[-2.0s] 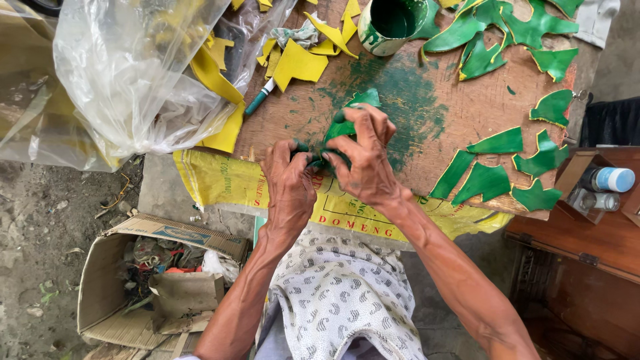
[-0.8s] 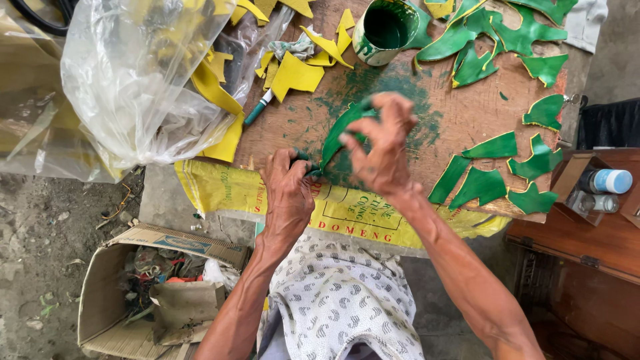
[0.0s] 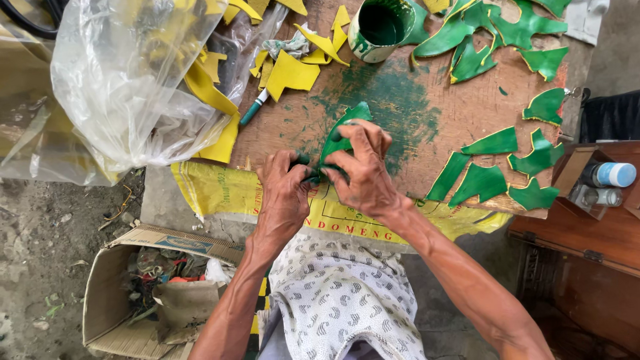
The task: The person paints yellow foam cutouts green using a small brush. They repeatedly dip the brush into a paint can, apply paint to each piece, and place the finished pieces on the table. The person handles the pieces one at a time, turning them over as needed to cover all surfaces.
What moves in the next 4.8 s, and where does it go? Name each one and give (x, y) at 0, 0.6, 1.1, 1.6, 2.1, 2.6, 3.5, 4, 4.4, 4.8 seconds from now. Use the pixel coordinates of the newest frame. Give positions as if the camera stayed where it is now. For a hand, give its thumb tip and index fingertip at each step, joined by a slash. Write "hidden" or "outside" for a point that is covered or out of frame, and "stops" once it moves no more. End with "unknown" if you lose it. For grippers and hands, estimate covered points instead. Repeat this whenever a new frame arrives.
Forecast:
curved green foam cutout: (338, 135) (339, 135) (345, 139) (343, 136) (346, 137) (340, 138) (315, 132) (431, 116) (437, 121) (442, 129)
small green paint dauber: (328, 170) hidden hidden hidden (380, 127) (403, 152) (443, 197) (529, 183) (555, 166) (549, 131)
left hand: (312, 184)/(312, 175) (312, 185)/(313, 177) (317, 187)/(317, 179) (316, 186)/(316, 178) (316, 187)/(316, 178) (316, 186)/(317, 178) (333, 157)/(332, 112) (450, 129)/(458, 94) (459, 133)/(471, 101) (462, 126)/(471, 105)
right hand: (327, 175)/(332, 167) (321, 160)/(329, 156) (356, 116)/(369, 119) (348, 152)/(356, 148) (377, 130)/(389, 126) (350, 127)/(363, 127) (436, 197)/(447, 196) (526, 182)/(529, 185) (553, 160)/(553, 164) (544, 128)/(550, 129)

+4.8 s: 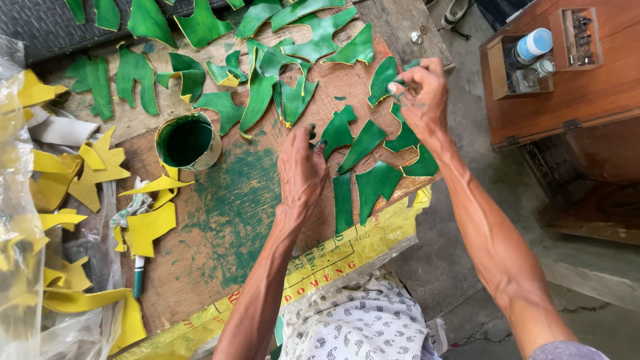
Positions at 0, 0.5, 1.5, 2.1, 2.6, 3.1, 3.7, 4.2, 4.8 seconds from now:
triangular pronged green foam cutout: (296, 100) (296, 100) (310, 79) (282, 81) (287, 90) (277, 149) (257, 172) (256, 174) (245, 212)
hook-shaped green foam cutout: (222, 108) (222, 108) (222, 108) (222, 108) (222, 108) (222, 108) (270, 114) (257, 114) (265, 115)
long narrow green foam cutout: (258, 98) (258, 98) (258, 98) (253, 83) (254, 83) (233, 89) stops
small pointed green foam cutout: (355, 49) (355, 49) (355, 43) (319, 40) stops
small green paint dauber: (397, 84) (377, 98) (373, 47) (375, 43) (355, 76) (327, 116) (301, 120) (282, 132) (281, 145)
left hand: (323, 147)/(313, 127) (336, 139)/(337, 118) (306, 96)/(303, 78) (291, 123)/(274, 102) (279, 122)/(272, 115) (276, 180)/(271, 178) (262, 208)/(254, 201) (265, 212)/(257, 207) (248, 253)/(241, 250)
right hand: (391, 85)/(397, 82) (375, 101)/(382, 91) (372, 46)/(378, 43) (375, 39)/(377, 38) (357, 75)/(359, 72) (341, 110)/(334, 108) (303, 118)/(300, 114) (279, 135)/(281, 129) (279, 143)/(284, 139)

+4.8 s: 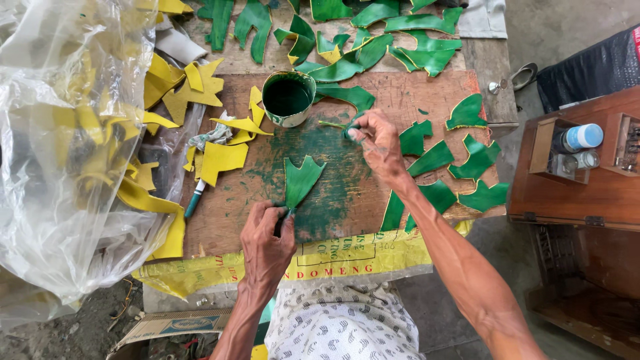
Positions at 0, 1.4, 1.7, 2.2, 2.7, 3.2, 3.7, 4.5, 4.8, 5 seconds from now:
triangular pronged green foam cutout: (301, 178) (267, 190) (268, 192) (269, 192) (269, 191) (268, 192) stops
hook-shaped green foam cutout: (356, 98) (350, 73) stops
small green paint dauber: (351, 132) (281, 206) (278, 206) (275, 207) (272, 210) (275, 209) (277, 217) (271, 210) (283, 198) (282, 199)
left hand: (290, 217)/(284, 211) (265, 235)/(255, 231) (274, 231)/(264, 231) (274, 232)/(259, 232) (275, 234)/(260, 233) (273, 235)/(258, 233) (268, 235)/(256, 229) (266, 237)/(252, 229) (273, 240)/(264, 230) (273, 235)/(267, 228)
right hand: (350, 129)/(355, 127) (281, 210)/(281, 205) (282, 210)/(280, 205) (277, 212)/(279, 203) (276, 212)/(279, 205) (277, 213)/(280, 206) (279, 218)/(280, 209) (272, 210)/(276, 203) (283, 199)/(287, 194) (283, 201)/(285, 196)

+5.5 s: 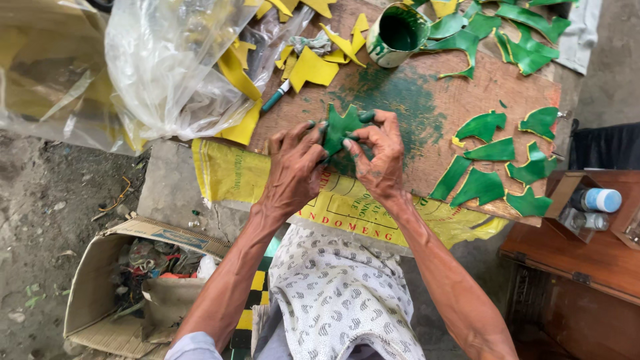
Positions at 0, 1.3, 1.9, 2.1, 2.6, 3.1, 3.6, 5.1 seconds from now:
small green paint dauber: (349, 138) (354, 121) (379, 113) (388, 111) (363, 135) (345, 138) (347, 129) (364, 102)
left hand: (319, 166)/(321, 156) (321, 166)/(320, 154) (320, 167)/(320, 155) (320, 165)/(321, 151) (331, 163)/(325, 131) (333, 160)/(322, 139) (333, 161)/(323, 145) (330, 160)/(322, 150)
right hand: (347, 141)/(351, 137) (345, 128)/(356, 124) (349, 116)/(359, 115) (384, 115)/(393, 112) (361, 140)/(368, 135) (345, 132)/(357, 133) (343, 133)/(352, 130) (360, 106)/(369, 104)

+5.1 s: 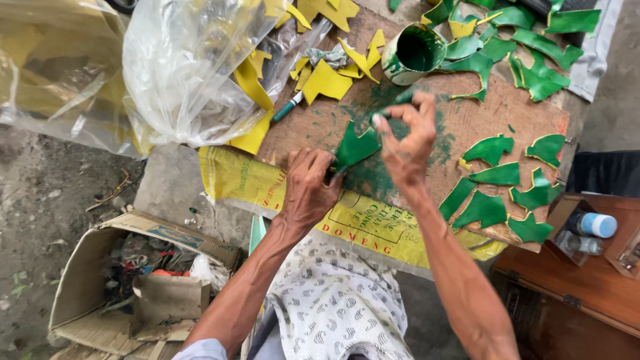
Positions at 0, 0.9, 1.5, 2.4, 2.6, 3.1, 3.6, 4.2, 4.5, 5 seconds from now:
small green paint dauber: (378, 117) (340, 143) (354, 164) (341, 165) (348, 154) (353, 161) (351, 156) (385, 140) (403, 132) (433, 118)
left hand: (340, 174)/(333, 164) (339, 176)/(330, 172) (326, 181)/(327, 166) (322, 175)/(324, 170) (322, 176)/(325, 169) (328, 179)/(332, 166) (333, 178)/(330, 156) (334, 176)/(327, 154) (333, 177)/(328, 154) (326, 175)/(319, 152)
right hand: (374, 122)/(383, 120) (344, 134)/(357, 134) (354, 167)/(361, 163) (342, 165)/(350, 161) (342, 159)/(352, 156) (349, 166)/(358, 161) (353, 151)/(365, 155) (346, 139)/(358, 138) (348, 122)/(361, 122) (426, 122)/(441, 124)

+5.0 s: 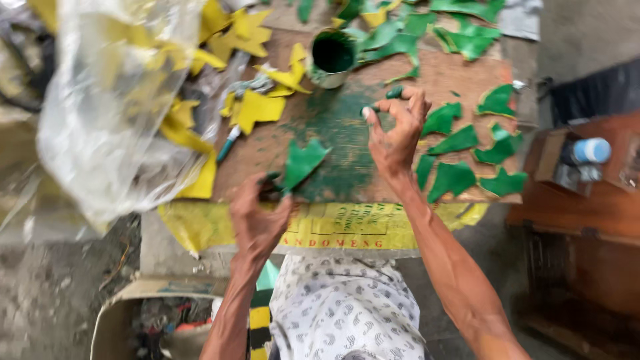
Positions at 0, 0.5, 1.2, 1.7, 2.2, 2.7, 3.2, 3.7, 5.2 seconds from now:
triangular pronged green foam cutout: (302, 162) (405, 115) (428, 112) stops
hook-shaped green foam cutout: (404, 45) (404, 45) (404, 45) (404, 45) (404, 45) (404, 45) (404, 45) (404, 45) (432, 61)
small pointed green foam cutout: (472, 44) (472, 44) (472, 44) (472, 44) (479, 62) (530, 19) outside stops
large branched green foam cutout: (472, 31) (472, 31) (472, 31) (472, 31) (491, 41) outside outside stops
small green paint dauber: (367, 110) (469, 159) (474, 155) (525, 110) (513, 132) (509, 134) (502, 132) (497, 133) (494, 136)
left hand: (286, 196)/(271, 178) (385, 142)/(379, 124) (409, 134)/(409, 115) (454, 72)/(467, 59) (455, 58)/(465, 41) (494, 19)/(502, 6) (409, 8)/(411, 7) (400, 53)/(399, 59) (402, 58)/(406, 56)
right hand: (362, 116)/(377, 113) (467, 158)/(475, 160) (472, 152)/(479, 155) (523, 109)/(527, 112) (513, 132)/(517, 133) (508, 133)/(513, 135) (502, 131)/(507, 132) (497, 133)/(502, 134) (494, 135)/(498, 137)

